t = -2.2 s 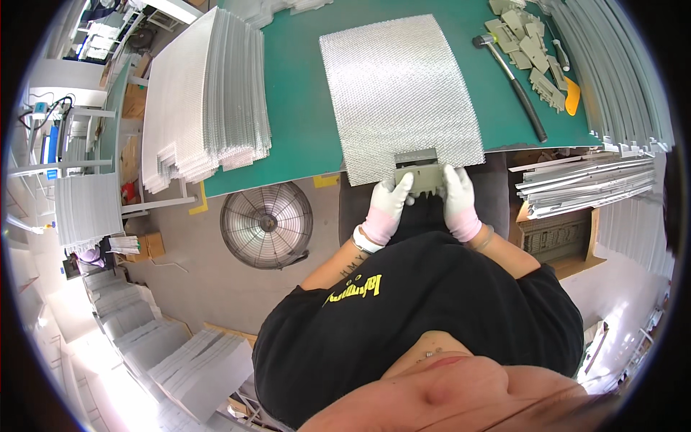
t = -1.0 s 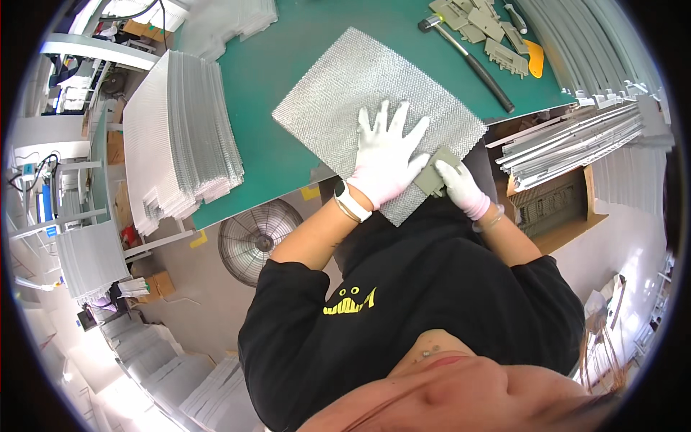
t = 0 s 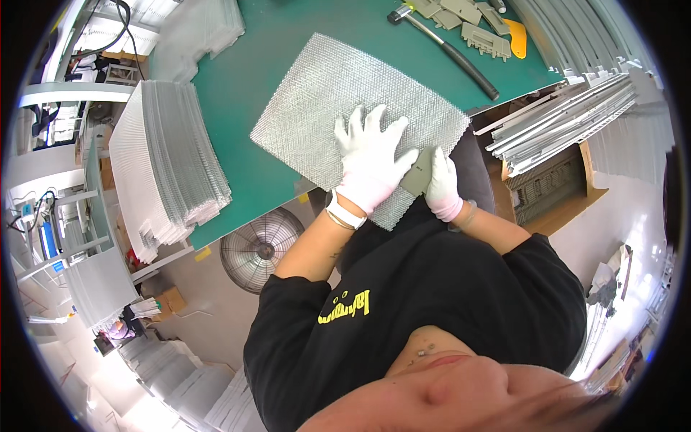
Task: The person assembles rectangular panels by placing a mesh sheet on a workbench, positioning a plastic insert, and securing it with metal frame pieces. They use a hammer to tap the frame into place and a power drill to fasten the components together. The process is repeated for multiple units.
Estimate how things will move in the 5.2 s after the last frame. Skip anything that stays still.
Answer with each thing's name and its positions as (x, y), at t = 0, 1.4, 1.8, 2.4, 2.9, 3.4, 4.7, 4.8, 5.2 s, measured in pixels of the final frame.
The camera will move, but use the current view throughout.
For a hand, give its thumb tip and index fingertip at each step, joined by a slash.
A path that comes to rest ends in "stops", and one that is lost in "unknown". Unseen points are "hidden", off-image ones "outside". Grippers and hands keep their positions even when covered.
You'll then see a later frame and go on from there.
silver mesh sheet: (354, 117) (339, 78) (339, 78) (339, 78) (339, 78) (328, 61) (322, 54) (326, 56) (333, 54)
gray-green plastic insert: (419, 172) (358, 138) (358, 138) (358, 138) (358, 138) (358, 138) (344, 123) (347, 124) (351, 128)
metal frame strip: hidden (516, 127) (383, 159) (491, 216) (450, 179) (452, 172) (446, 160) (450, 158) (456, 146)
left hand: (411, 153)/(402, 119) (425, 193)/(433, 181) (271, 205)/(283, 191) (302, 220)/(339, 220) (398, 165)/(405, 150) (398, 88)/(409, 82) (395, 76)/(399, 68) (397, 78)/(403, 69) (349, 152)/(339, 126)
right hand: (433, 148)/(420, 153) (427, 183)/(424, 182) (493, 137)/(465, 140) (598, 75)/(584, 82) (424, 113)/(417, 110) (446, 131)/(433, 102) (434, 137)/(428, 105) (434, 126)/(425, 97) (400, 75)/(402, 74)

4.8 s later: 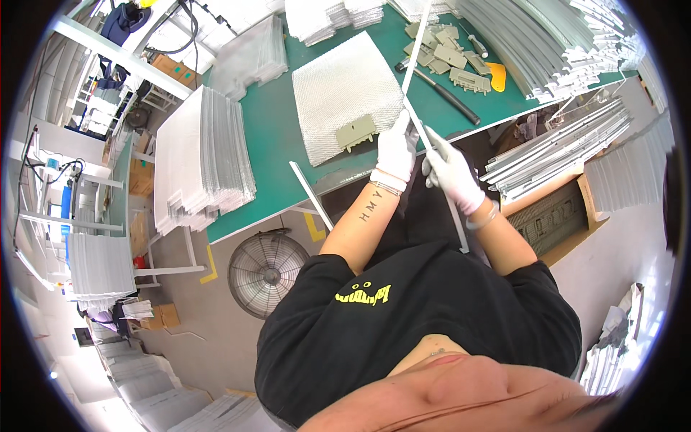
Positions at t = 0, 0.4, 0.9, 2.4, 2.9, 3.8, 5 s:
silver mesh sheet: (348, 95) (353, 93) (345, 92) (269, 3) (282, 42) (321, 104) (312, 119)
gray-green plastic insert: (356, 133) (358, 134) (350, 133) (268, 61) (276, 100) (299, 117) hidden
metal frame strip: (443, 178) (448, 169) (450, 170) (388, 93) (382, 80) (406, 68) (386, 8)
left hand: (400, 113)/(405, 108) (357, 162)/(352, 146) (311, 157)/(304, 139) (245, 115)/(240, 115) (229, 120)/(225, 114) (273, 142)/(266, 133) (208, 197)/(234, 169)
right hand: (427, 149)/(422, 130) (402, 110)/(404, 110) (411, 109)/(407, 104) (368, 35)/(363, 25) (370, 34)/(362, 20) (385, 89)/(382, 73) (404, 42)/(400, 53)

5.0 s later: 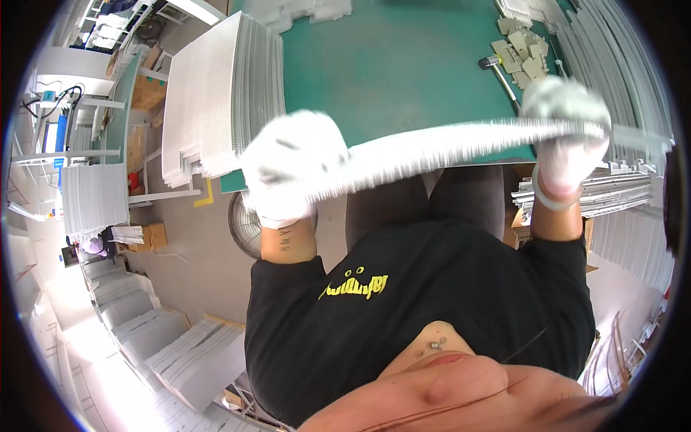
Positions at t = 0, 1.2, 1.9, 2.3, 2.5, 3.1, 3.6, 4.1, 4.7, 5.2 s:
silver mesh sheet: (432, 149) (438, 204) (427, 222) (428, 223) (436, 193) (428, 168) (429, 222) (425, 218) (426, 212) (411, 93)
metal frame strip: (605, 134) (503, 146) (502, 175) (502, 172) (511, 137) (499, 120) (503, 169) (504, 167) (503, 158) (536, 99)
left hand: (269, 216)/(310, 183) (344, 242)/(372, 224) (433, 152)/(446, 130) (424, 140)/(430, 134) (328, 189)/(370, 169) (309, 234)/(342, 205) (368, 179)/(383, 153) (352, 151)/(357, 138) (353, 148)/(352, 137) (324, 120)/(311, 97)
right hand: (573, 137)/(549, 120) (536, 221)/(543, 210) (522, 269)/(535, 252) (523, 268)/(537, 250) (555, 184)/(545, 186) (560, 164)/(546, 155) (526, 253)/(534, 251) (534, 249)/(537, 242) (546, 242)/(545, 227) (559, 71)/(544, 58)

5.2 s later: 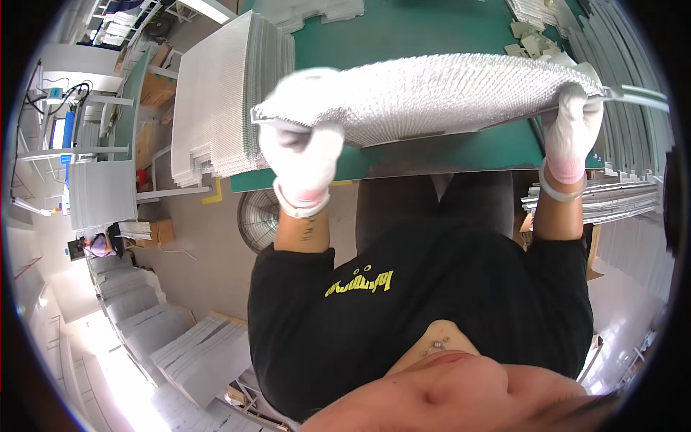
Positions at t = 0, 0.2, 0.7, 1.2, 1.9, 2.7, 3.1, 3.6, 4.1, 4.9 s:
silver mesh sheet: (426, 99) (419, 102) (417, 90) (420, 106) (400, 120) (392, 103) (412, 82) (485, 113) (393, 61) (410, 60)
gray-green plastic insert: (421, 135) (417, 135) (422, 143) (423, 154) (403, 173) (398, 162) (413, 144) (379, 105) (340, 67) (333, 61)
metal frame strip: (551, 110) (540, 110) (517, 109) (524, 124) (506, 152) (500, 137) (521, 89) (533, 119) (521, 96) (420, 25)
black-handled hammer: (537, 130) (537, 130) (537, 130) (537, 130) (537, 130) (537, 130) (537, 130) (536, 113) (522, 124) (605, 119)
left hand: (338, 124)/(325, 101) (312, 105)/(311, 100) (306, 89)/(299, 73) (317, 101)/(311, 107) (325, 84)/(242, 72) (290, 67)/(251, 46) (281, 56)/(261, 36) (528, 93)/(556, 85) (513, 65)/(508, 61) (531, 83)/(521, 45)
right hand: (574, 81)/(558, 67) (557, 88)/(549, 66) (533, 60)/outside (558, 75)/(519, 32) (458, 75)/(403, 49) (455, 57)/(377, 25) (567, 47)/(564, 7) (534, 130)/(538, 107) (529, 155)/(513, 141) (626, 162)/(629, 118)

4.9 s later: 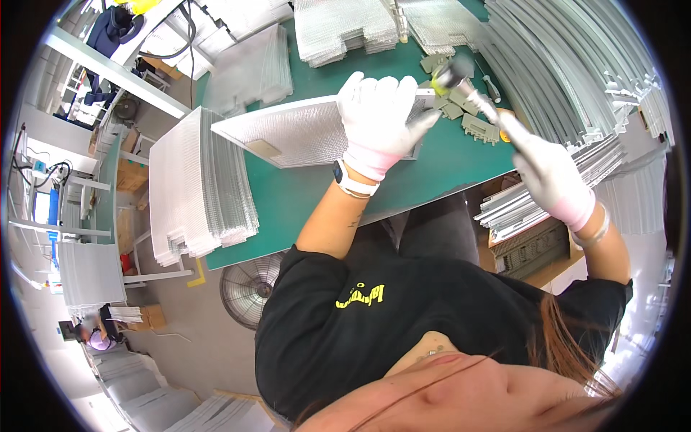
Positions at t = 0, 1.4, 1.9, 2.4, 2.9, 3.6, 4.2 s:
silver mesh sheet: (322, 132) (325, 129) (325, 127) (305, 137) (244, 90) (314, 123) (355, 206)
gray-green plastic insert: (262, 148) (260, 140) (262, 136) (263, 133) (263, 130) (264, 128) (318, 172)
metal frame strip: (324, 99) (318, 99) (314, 96) (246, 126) (238, 87) (299, 94) (400, 179)
black-handled hammer: (494, 114) (451, 149) stops
power drill with gray screw feeder: (397, 13) hidden (372, 18) (340, 33) (403, 68) (407, 18) (382, 42)
left hand: (432, 113)/(411, 85) (436, 102)/(427, 103) (436, 99)/(431, 99) (437, 95)/(431, 98) (435, 113)/(431, 106) (432, 117)/(421, 121) (320, 197)/(304, 182)

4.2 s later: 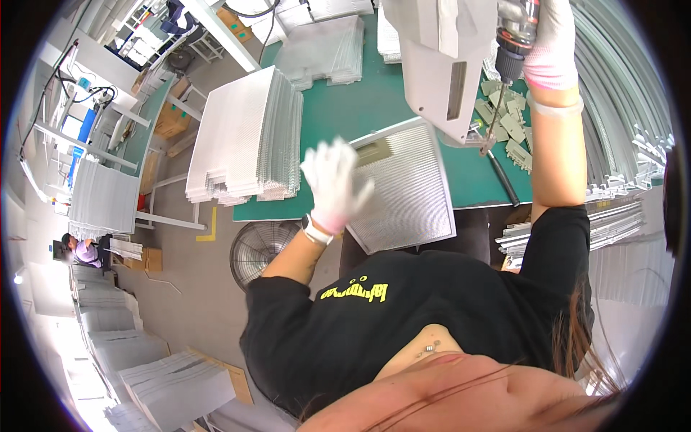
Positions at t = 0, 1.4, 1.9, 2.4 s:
silver mesh sheet: (397, 192) (468, 246) (460, 237) (423, 206)
gray-green plastic insert: (373, 152) hidden hidden (424, 171)
metal frame strip: (444, 178) (483, 240) (479, 226) (458, 160)
power drill with gray screw feeder: (475, 49) (451, 134) (442, 124) outside
left hand: (368, 177)/(358, 157) (444, 236)/(446, 212) (441, 224)/(446, 197) (418, 169)/(405, 144)
right hand: outside (535, 99)/(480, 58) (536, 59)/(460, 34) (521, 17)/outside

